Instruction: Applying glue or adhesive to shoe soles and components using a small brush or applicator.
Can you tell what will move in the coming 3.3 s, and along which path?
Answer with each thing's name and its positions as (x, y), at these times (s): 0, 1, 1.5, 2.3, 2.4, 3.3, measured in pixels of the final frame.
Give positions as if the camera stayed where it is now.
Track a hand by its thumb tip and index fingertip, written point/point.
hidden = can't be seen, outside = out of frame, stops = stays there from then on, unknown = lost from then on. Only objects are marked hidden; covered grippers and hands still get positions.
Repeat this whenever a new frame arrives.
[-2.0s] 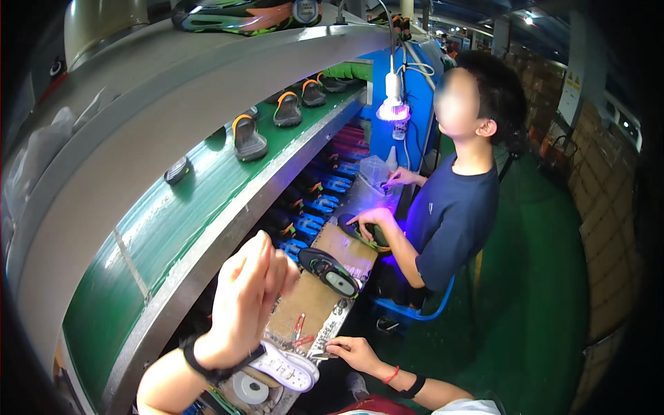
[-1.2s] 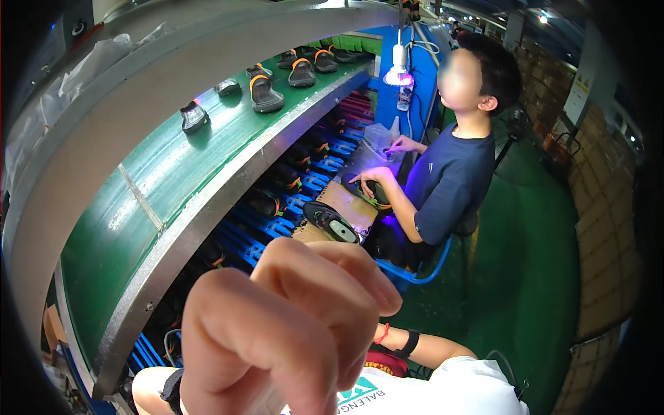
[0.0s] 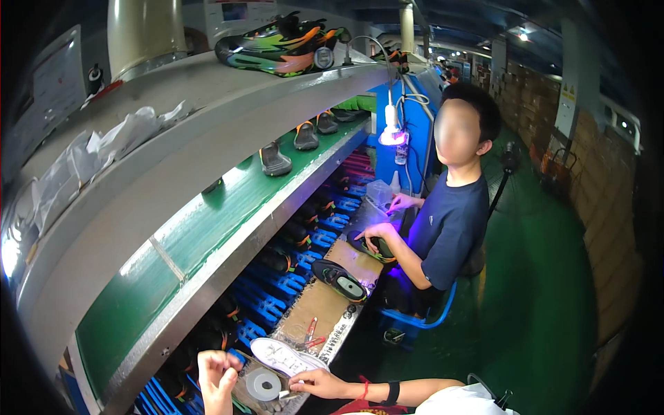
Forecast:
small metal clip applicator with white pad: (285, 393) outside outside outside stops
left hand: (230, 370)/(223, 364) outside outside outside outside outside
right hand: (294, 388)/(289, 385) outside/(281, 414) outside outside stops

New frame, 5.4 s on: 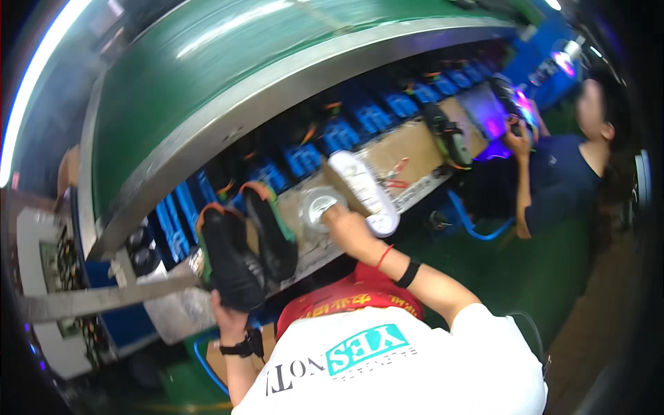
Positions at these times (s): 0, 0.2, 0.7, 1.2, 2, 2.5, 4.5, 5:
small metal clip applicator with white pad: (325, 213) (322, 216) (324, 219) (302, 265) (280, 247) (303, 258) (352, 231) (327, 257)
black shoe sole with orange and green trim: (230, 257) (225, 267) (207, 267) (204, 251) (217, 247) (215, 246) (268, 286) (286, 308)
left hand: (215, 291)/(225, 273) (242, 301)/(237, 274) (267, 313)/(225, 273) (288, 308)/(216, 254) (297, 310)/(214, 245) (300, 309)/(248, 257) (237, 241)/(262, 204) (243, 267)/(267, 239)
right hand: (326, 229)/(326, 225) (326, 215)/(328, 212) (326, 220)/(328, 218) (318, 255)/(313, 248) (301, 240)/(294, 234) (328, 248)/(313, 247) (370, 223)/(366, 216) (345, 242)/(341, 238)

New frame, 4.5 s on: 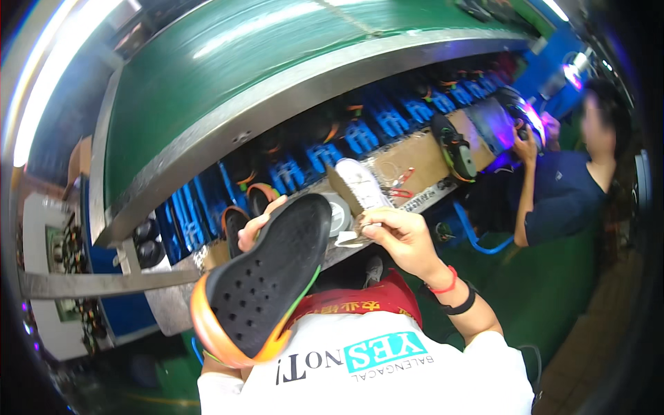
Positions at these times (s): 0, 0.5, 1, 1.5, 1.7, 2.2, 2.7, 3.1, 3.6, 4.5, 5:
small metal clip applicator with white pad: (351, 237) (324, 259) (320, 259) (340, 241) (345, 234) (371, 229) (460, 214) (358, 235) (329, 221) (294, 259) (276, 241)
black shoe sole with orange and green trim: (266, 280) (285, 303) (287, 305) (272, 266) (253, 208) (301, 187) (441, 5) stops
black shoe sole with orange and green trim: (217, 242) (217, 242) (217, 242) (217, 242) (217, 242) (217, 242) (217, 242) (217, 242) (234, 250) (188, 243) (185, 248)
left hand: (242, 236)/(268, 204) (245, 260)/(269, 236) (251, 257)/(265, 236) (302, 262)/(287, 220) (315, 278)/(262, 224) (343, 269)/(293, 197) (439, 8)/(439, 29) (273, 229)/(256, 221) (237, 282)/(240, 275) (279, 298)/(240, 249) (277, 302)/(250, 246)
right hand: (369, 230)/(366, 224) (342, 246)/(339, 242) (337, 249)/(334, 244) (356, 233)/(353, 228) (365, 225)/(362, 219) (392, 222)/(391, 215) (473, 215)/(470, 209) (371, 230)/(370, 226) (332, 223)/(334, 222) (306, 252)/(302, 246) (293, 237)/(287, 230)

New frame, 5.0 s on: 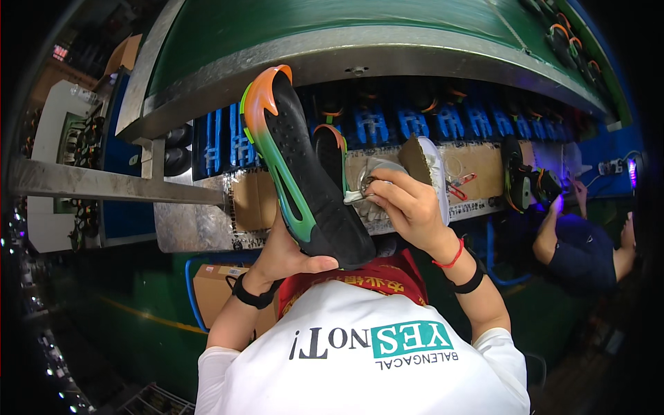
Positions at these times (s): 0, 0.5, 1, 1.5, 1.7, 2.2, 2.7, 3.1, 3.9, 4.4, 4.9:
small metal clip applicator with white pad: (356, 195) (369, 220) (381, 216) (369, 229) (363, 234) (362, 238) (422, 203) (471, 213) (486, 237) (394, 191) (384, 187)
black shoe sole with orange and green trim: (304, 174) (284, 167) (278, 185) (307, 271) (316, 277) (312, 272) (285, 180) (358, 155) (550, 38) stops
black shoe sole with orange and green trim: (331, 154) (331, 154) (331, 154) (331, 154) (331, 154) (331, 154) (331, 154) (331, 154) (331, 154) (331, 154) (342, 180)
left hand: (335, 264)/(317, 188) (341, 267)/(319, 189) (350, 263)/(354, 236) (274, 215)/(310, 197) (288, 224)/(315, 201) (279, 215)/(312, 198) (359, 236)/(348, 188) (369, 239)/(360, 180) (552, 58)/(542, 46) (311, 208)/(296, 196) (304, 206)/(302, 208)
right hand: (375, 196)/(375, 187) (389, 219)/(386, 210) (400, 212)/(398, 204) (386, 219)/(384, 214) (380, 223)/(379, 217) (380, 229)/(377, 222) (443, 203)/(436, 195) (486, 215)/(482, 207) (500, 239)/(496, 234) (401, 205)/(401, 201) (386, 193)/(387, 192)

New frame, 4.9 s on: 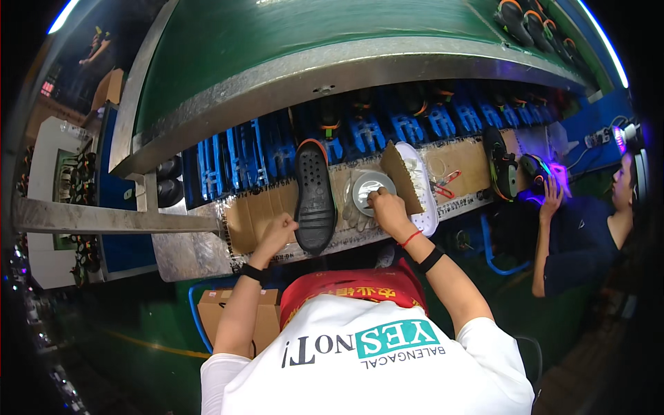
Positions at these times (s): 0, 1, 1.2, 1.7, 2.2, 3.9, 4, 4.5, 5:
small metal clip applicator with white pad: (370, 196) (351, 228) (349, 228) (351, 228) (343, 241) (510, 197) (488, 205) (374, 197) (368, 199)
black shoe sole with orange and green trim: (314, 197) (262, 213) (256, 229) (272, 279) (280, 274) hidden hidden hidden hidden
black shoe sole with orange and green trim: hidden (303, 173) (303, 173) (303, 173) (303, 173) (303, 173) (303, 173) (303, 173) (296, 214)
left hand: (295, 224)/(293, 226) (329, 275)/(320, 239) (332, 276)/(324, 237) (333, 233)/(281, 181) (304, 212)/(282, 185) (515, 4)/outside (517, 18)/(508, 3) (300, 231)/(281, 217) (275, 222)/(308, 221)
right hand: (373, 202)/(374, 201) (368, 229)/(364, 221) (369, 229)/(365, 222) (369, 224)/(367, 217) (362, 229)/(356, 225) (522, 209)/(520, 205) (501, 211)/(501, 209) (383, 201)/(385, 200) (371, 201)/(373, 201)

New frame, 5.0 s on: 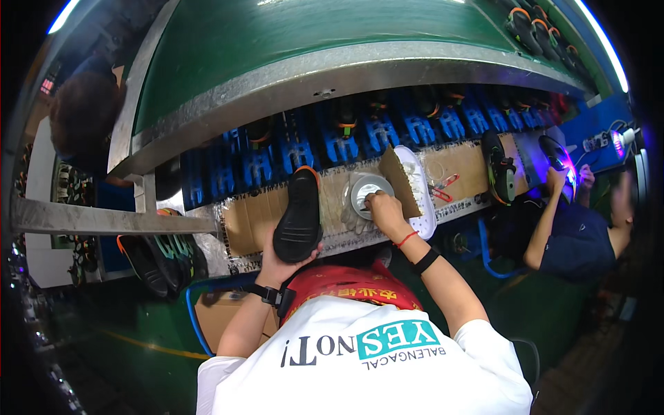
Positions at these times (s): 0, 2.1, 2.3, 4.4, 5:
small metal clip applicator with white pad: (366, 201) (366, 193) (357, 202) (348, 224) (320, 236)
black shoe sole with orange and green trim: (298, 216) (295, 163) (312, 167) hidden hidden
left hand: (275, 223)/(307, 223) (332, 258)/(285, 171) (342, 261)/(296, 168) (218, 271)/(225, 264) (168, 295)/(186, 282)
right hand: (369, 203)/(371, 204) (387, 192)/(384, 184) (378, 199)/(379, 189) (365, 222)/(361, 218) (328, 228)/(327, 226)

